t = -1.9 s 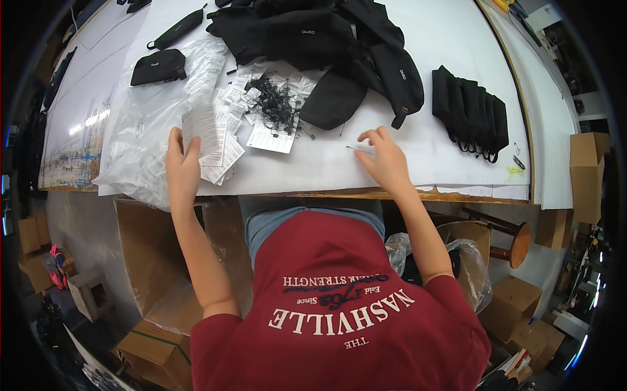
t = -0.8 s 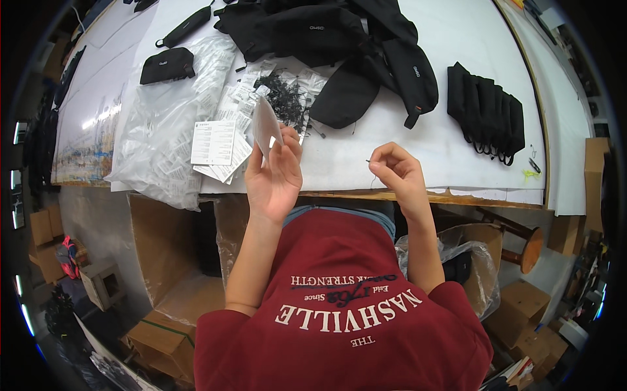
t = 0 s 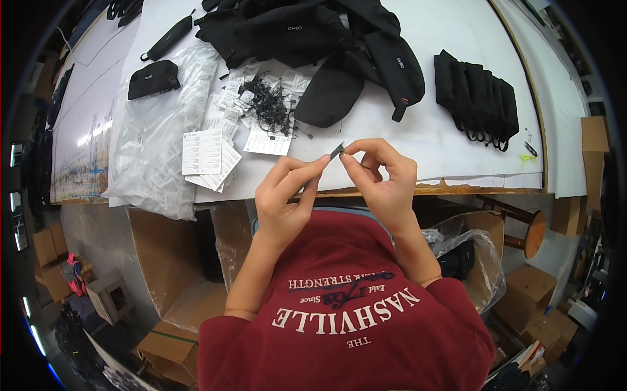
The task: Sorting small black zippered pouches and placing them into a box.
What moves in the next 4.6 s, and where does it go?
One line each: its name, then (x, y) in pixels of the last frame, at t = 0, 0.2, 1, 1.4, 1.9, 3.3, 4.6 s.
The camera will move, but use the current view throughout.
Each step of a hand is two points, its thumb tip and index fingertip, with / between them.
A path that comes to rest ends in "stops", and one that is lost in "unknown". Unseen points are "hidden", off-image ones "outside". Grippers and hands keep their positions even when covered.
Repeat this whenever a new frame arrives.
black and white paper hang tag: (321, 164) (327, 164) (371, 196) (408, 163) (423, 149) (335, 189) hidden
thin black tag string: (346, 152) (349, 154) (386, 162) (426, 154) (437, 138) (334, 175) hidden
black zippered pouch: (396, 68) (396, 68) (396, 68) (396, 68) (408, 83) (345, 120) (363, 134)
left hand: (314, 173)/(324, 155) (317, 176)/(332, 160) (378, 156)/(377, 154) (407, 125)/(400, 113) (418, 132)/(413, 124) (318, 185)/(318, 180) (381, 230)/(382, 223)
right hand: (346, 158)/(350, 153) (349, 159)/(353, 154) (390, 168)/(385, 169) (432, 156)/(423, 158) (437, 146)/(434, 145) (361, 171)/(360, 162) (348, 149)/(363, 135)

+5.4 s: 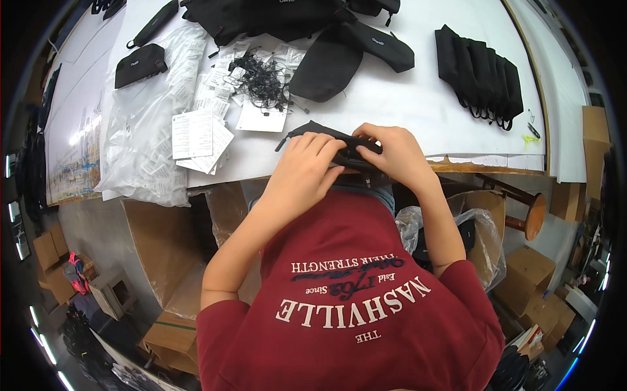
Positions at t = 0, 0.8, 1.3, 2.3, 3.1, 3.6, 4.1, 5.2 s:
black and white paper hang tag: hidden hidden (399, 159) (414, 96) (344, 97) (341, 103) (337, 113) (336, 133)
thin black tag string: hidden hidden (397, 130) hidden hidden (363, 147) hidden hidden
black zippered pouch: (333, 147) (337, 145) (329, 127) (318, 152) (312, 158) (312, 178) (325, 189) (324, 177)
left hand: (341, 167)/(344, 150) (335, 161)/(342, 153) (333, 146)/(325, 134) (320, 164)/(316, 154) (314, 168)/(309, 160) (303, 194)/(300, 181) (314, 207)/(312, 194) (311, 201)/(309, 186)
right hand: (361, 147)/(360, 137) (358, 144)/(359, 131) (399, 151)/(406, 135) (417, 92)/(410, 104) (357, 93)/(343, 104) (350, 99)/(351, 119) (346, 106)/(340, 125) (357, 136)/(361, 138)

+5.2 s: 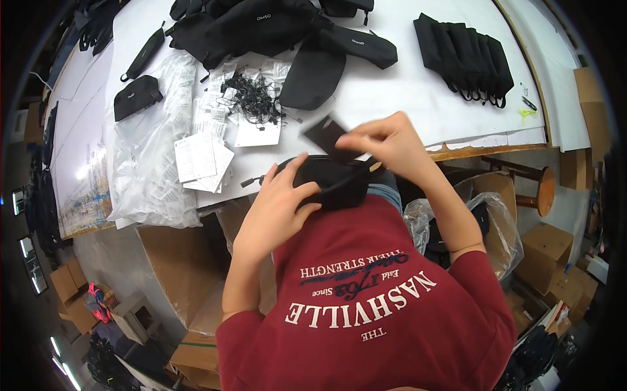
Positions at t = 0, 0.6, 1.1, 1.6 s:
black zippered pouch: (323, 182) (326, 184) (306, 144) (310, 141)
left hand: (315, 207)/(311, 193) (322, 199)/(321, 186) (221, 105)/(204, 104) (225, 101)/(209, 101)
right hand: (350, 138)/(355, 139) (344, 191)/(352, 180) (355, 156)/(351, 147) (351, 147)/(350, 139)

